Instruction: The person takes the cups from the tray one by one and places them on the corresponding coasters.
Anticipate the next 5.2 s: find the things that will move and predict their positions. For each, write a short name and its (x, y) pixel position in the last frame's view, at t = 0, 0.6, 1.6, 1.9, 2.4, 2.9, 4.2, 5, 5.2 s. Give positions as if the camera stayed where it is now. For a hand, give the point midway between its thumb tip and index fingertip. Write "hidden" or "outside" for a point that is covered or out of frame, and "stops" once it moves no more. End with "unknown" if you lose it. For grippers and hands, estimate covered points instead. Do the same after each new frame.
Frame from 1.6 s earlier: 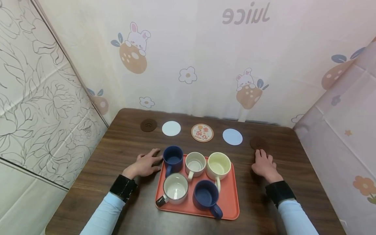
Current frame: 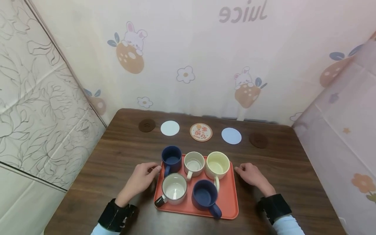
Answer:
small navy blue mug: (172, 159) (172, 159) (172, 159) (171, 159) (171, 159) (167, 151) (153, 140) (148, 134) (148, 132)
left hand: (167, 169) (174, 175) (168, 171) (169, 171) (169, 171) (166, 164) (152, 150) (148, 142) (147, 141)
right hand: (244, 174) (240, 176) (237, 179) stops

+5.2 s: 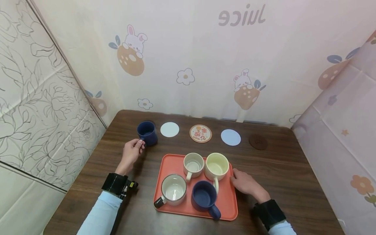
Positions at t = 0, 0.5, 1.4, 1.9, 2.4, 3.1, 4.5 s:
small navy blue mug: (147, 133) (146, 131) (144, 124) (144, 121) stops
left hand: (147, 142) (146, 139) (144, 131) (145, 127) (146, 126) (146, 126) (192, 178)

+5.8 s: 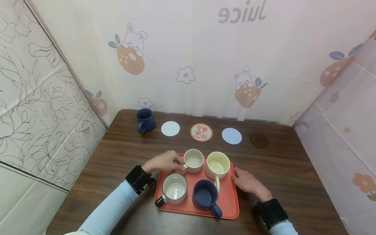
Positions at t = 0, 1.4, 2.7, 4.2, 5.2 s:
small cream cup: (193, 161) (186, 149) (173, 134) (170, 125) (170, 124)
left hand: (189, 172) (186, 160) (177, 143) (175, 133) (175, 131)

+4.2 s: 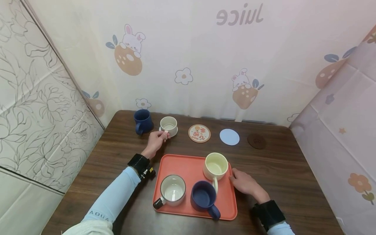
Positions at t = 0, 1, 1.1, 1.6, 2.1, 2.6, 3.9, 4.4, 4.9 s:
white mug with black handle: (173, 190) (173, 190) (173, 190) (173, 190) (173, 189) (174, 189) (180, 178) (185, 165) (189, 152)
left hand: (173, 134) (173, 132) (171, 132) (165, 173) (166, 203) (168, 206) (175, 194) (182, 181) (189, 167)

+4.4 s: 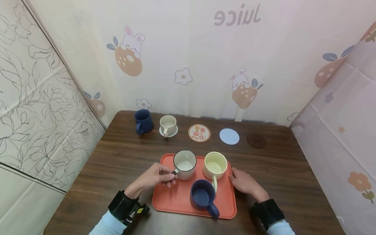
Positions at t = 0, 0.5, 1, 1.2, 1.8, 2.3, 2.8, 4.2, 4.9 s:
white mug with black handle: (184, 164) (188, 152) (192, 145) (193, 143) (194, 139) (195, 136) (196, 133) (199, 126) (199, 126)
left hand: (181, 180) (188, 166) (193, 158) (195, 155) (197, 150) (198, 147) (200, 144) (207, 135) (207, 135)

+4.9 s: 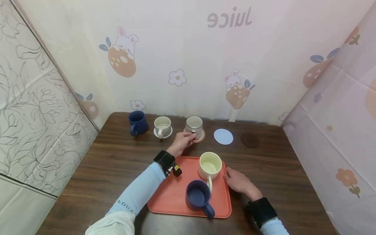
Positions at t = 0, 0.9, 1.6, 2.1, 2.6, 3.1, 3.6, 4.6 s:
pale yellow mug: (210, 166) (210, 166) (211, 164) (211, 164) (211, 164) (215, 158) (219, 149) (223, 140)
left hand: (202, 135) (162, 163) (162, 171) stops
right hand: (229, 177) (217, 184) (217, 183) (219, 181) (220, 181) (223, 175) (226, 165) (230, 154)

